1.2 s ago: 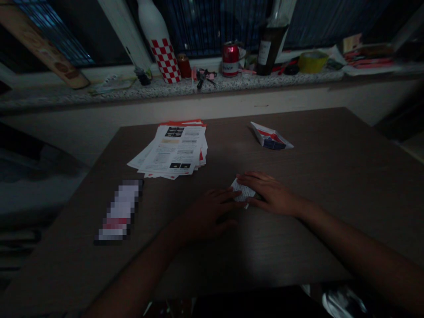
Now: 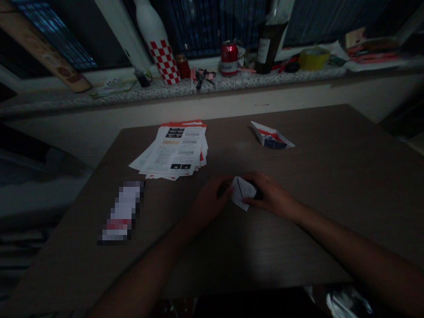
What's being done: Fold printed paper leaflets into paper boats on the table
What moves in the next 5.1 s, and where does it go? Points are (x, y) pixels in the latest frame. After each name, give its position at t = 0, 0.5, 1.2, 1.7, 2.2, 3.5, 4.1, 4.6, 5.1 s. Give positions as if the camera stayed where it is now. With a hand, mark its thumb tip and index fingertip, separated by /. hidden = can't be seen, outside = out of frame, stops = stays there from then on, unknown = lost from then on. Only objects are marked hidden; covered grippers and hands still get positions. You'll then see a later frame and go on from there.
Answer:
folded leaflet paper boat: (242, 193) (242, 201) (239, 190) (236, 178) (237, 182) (239, 186) (239, 186) (241, 187) (240, 189)
left hand: (232, 188)/(234, 180) (237, 188)/(235, 190) (220, 175)/(220, 177) (206, 171)/(204, 176) (209, 179)/(208, 181) (233, 197)/(239, 187) (233, 195)/(238, 185) (232, 197)/(237, 184) (234, 189)/(233, 179)
right hand: (244, 200)/(239, 179) (246, 190)/(242, 188) (256, 174)/(255, 177) (265, 169)/(266, 173) (263, 174)/(265, 178) (252, 195)/(240, 188) (248, 190)/(239, 181) (248, 191)/(243, 180) (247, 195)/(244, 184)

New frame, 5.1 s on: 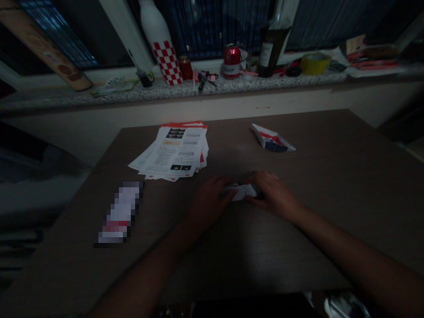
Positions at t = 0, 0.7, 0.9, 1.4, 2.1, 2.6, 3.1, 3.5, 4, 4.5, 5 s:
folded leaflet paper boat: (240, 192) (240, 195) (239, 193) (235, 191) (240, 182) (240, 182) (239, 181) (238, 182) (243, 183) (243, 182) (243, 186)
left hand: (234, 191)/(233, 181) (234, 190)/(233, 188) (232, 189)/(232, 187) (230, 187)/(229, 185) (238, 207)/(242, 188) (237, 207)/(242, 188) (238, 208)/(243, 188) (235, 212)/(238, 189) (234, 211)/(240, 189) (233, 209)/(240, 190) (234, 199)/(238, 184)
right hand: (247, 198)/(244, 186) (247, 190)/(243, 188) (246, 192)/(241, 186) (246, 197)/(239, 190) (249, 201)/(241, 177) (249, 201)/(241, 177) (251, 208)/(240, 184) (251, 206)/(241, 183) (256, 194)/(249, 174) (256, 192)/(251, 170) (254, 192)/(248, 180)

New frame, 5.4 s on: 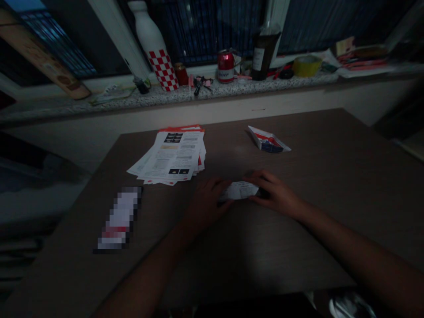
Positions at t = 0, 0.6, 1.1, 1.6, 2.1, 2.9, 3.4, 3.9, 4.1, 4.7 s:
folded leaflet paper boat: (239, 190) (231, 181) (245, 180) (247, 185) (246, 186) (244, 183) (243, 182) (242, 182) (242, 182) (240, 185)
left hand: (230, 201)/(231, 183) (225, 188)/(225, 174) (234, 195)/(238, 178) (238, 199)/(241, 186) (232, 190)/(237, 182) (233, 194)/(234, 182) (231, 192)/(235, 182) (228, 190)/(231, 178) (232, 195)/(231, 177) (227, 186)/(228, 190)
right hand: (251, 198)/(242, 180) (251, 188)/(252, 187) (245, 193)/(243, 180) (242, 199)/(245, 180) (243, 199)/(244, 181) (242, 198)/(244, 177) (244, 196)/(240, 188) (244, 198)/(241, 193) (246, 196)/(242, 188) (247, 199)/(245, 194)

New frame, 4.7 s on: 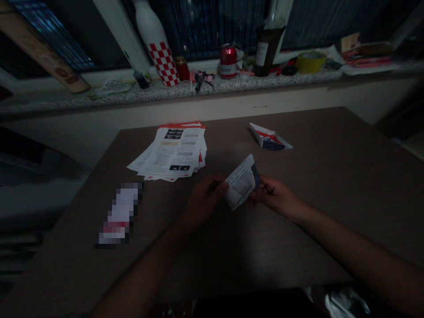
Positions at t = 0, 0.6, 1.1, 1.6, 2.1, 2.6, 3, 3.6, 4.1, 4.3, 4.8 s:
folded leaflet paper boat: (240, 182) (238, 181) (237, 180) (237, 181) (237, 176) (238, 175) (239, 174) (238, 175) (238, 176) (239, 175) (235, 162)
red, white and blue paper boat: (270, 139) (270, 139) (270, 139) (270, 139) (270, 139) (270, 139) (270, 139) (270, 139) (269, 138) (270, 139) (248, 150)
left hand: (228, 183)/(228, 187) (224, 181)/(224, 186) (233, 194)/(233, 191) (226, 190)/(225, 180) (213, 181)/(211, 173) (214, 184)/(214, 179) (214, 183)/(214, 182) (214, 183)/(215, 182) (211, 181)/(212, 178) (211, 180)/(212, 177) (203, 174)/(201, 171)
right hand: (248, 196)/(245, 191) (249, 195)/(245, 188) (257, 184)/(257, 163) (258, 182)/(256, 179) (263, 178)/(262, 175) (263, 178)/(263, 176) (263, 178)/(265, 173) (264, 176)/(266, 175) (281, 156)/(285, 147) (283, 152)/(286, 143) (273, 160)/(273, 159)

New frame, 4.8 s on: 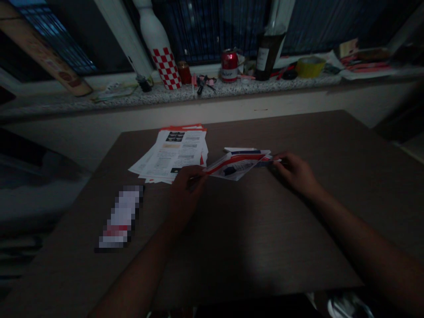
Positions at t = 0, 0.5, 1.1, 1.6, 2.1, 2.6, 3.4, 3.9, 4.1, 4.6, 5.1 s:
folded leaflet paper boat: (237, 165) (238, 169) (241, 175) (240, 174) (239, 175) (238, 177) (238, 178) stops
red, white and blue paper boat: (249, 153) (242, 182) (238, 185) (237, 186) (237, 186) (237, 187) (238, 188) (237, 191) stops
left hand: (205, 177)/(203, 174) (205, 177)/(204, 175) (209, 179)/(209, 177) (209, 180)/(209, 177) (209, 181)/(210, 179) (211, 179)/(210, 177) (211, 183)/(218, 179) (214, 192)/(228, 181) (219, 190)/(229, 181) (224, 191)/(230, 183) (225, 191)/(231, 183)
right hand: (274, 163)/(274, 161) (262, 178)/(262, 175) (269, 175)/(270, 159) (267, 175)/(263, 167) (265, 176)/(263, 170) (264, 176)/(262, 173) (263, 176)/(261, 173) (253, 193)/(246, 182) (251, 195)/(246, 185) (248, 196)/(245, 192) (247, 196)/(245, 195)

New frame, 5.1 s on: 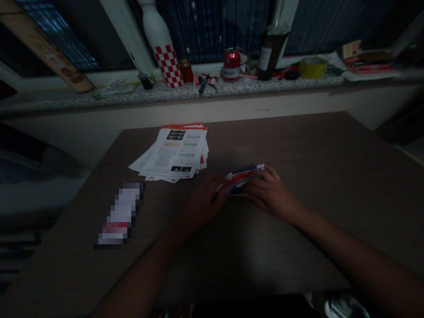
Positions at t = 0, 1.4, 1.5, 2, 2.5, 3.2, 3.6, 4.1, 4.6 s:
folded leaflet paper boat: (238, 180) (239, 182) (239, 182) (239, 183) (237, 184) (237, 182) (238, 182) (261, 153) (271, 147)
red, white and blue paper boat: (237, 193) (237, 193) (237, 193) (237, 192) (237, 193) (237, 191) (237, 191) (262, 160) (272, 154)
left hand: (224, 190)/(231, 183) (232, 198)/(235, 186) (232, 199)/(235, 184) (229, 197)/(237, 179) (228, 197)/(238, 181) (228, 195)/(230, 175) (228, 196)/(229, 173) (219, 187)/(218, 169) (221, 194)/(224, 180)
right hand: (247, 195)/(244, 195) (245, 196)/(243, 196) (245, 197)/(242, 196) (248, 193)/(238, 180) (249, 193)/(238, 182) (257, 184)/(249, 171) (259, 182)/(250, 172) (279, 161)/(277, 155) (286, 158)/(289, 147)

